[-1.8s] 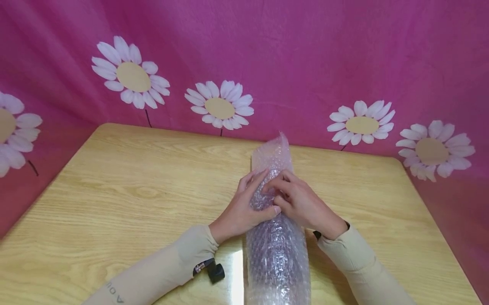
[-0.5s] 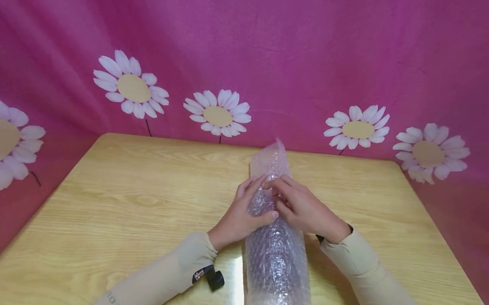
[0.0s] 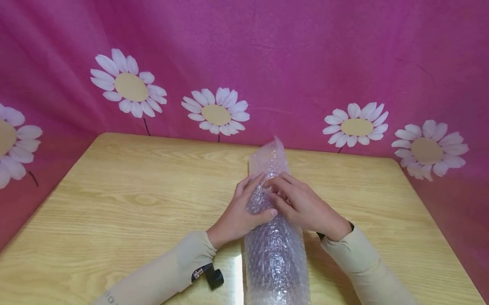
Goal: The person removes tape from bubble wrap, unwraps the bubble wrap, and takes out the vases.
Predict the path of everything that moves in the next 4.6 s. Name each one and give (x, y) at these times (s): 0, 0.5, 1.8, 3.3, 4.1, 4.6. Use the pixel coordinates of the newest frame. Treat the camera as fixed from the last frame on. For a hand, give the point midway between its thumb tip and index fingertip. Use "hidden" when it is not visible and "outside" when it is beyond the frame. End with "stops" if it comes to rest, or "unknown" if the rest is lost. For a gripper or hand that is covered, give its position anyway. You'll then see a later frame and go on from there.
right hand: (270, 192) (266, 196) (270, 212) (274, 232) (277, 236) (278, 239)

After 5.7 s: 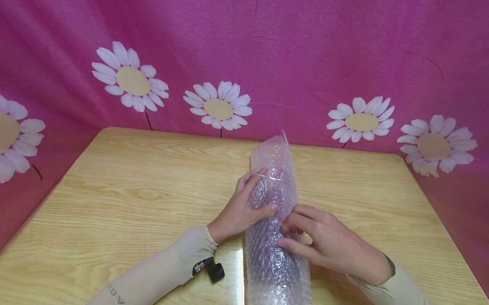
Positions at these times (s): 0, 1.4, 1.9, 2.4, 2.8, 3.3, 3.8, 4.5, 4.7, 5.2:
right hand: (282, 237) (285, 232) (286, 231) (283, 225) (284, 225) (285, 229) (283, 235) (282, 239) stops

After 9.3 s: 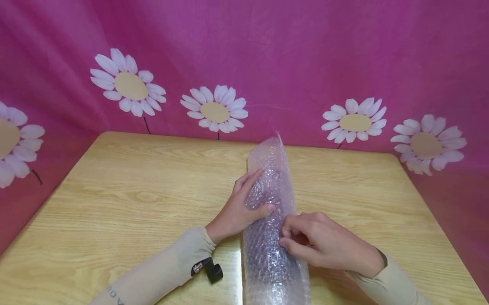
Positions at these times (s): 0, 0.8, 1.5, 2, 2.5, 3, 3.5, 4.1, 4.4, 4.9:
sheet of clear bubble wrap: (273, 224) (273, 225) (276, 227) (279, 227) (282, 227) (286, 227) (289, 227) stops
right hand: (283, 241) (286, 242) (296, 241) (303, 246) (308, 243) (314, 241) (321, 242) (324, 242) stops

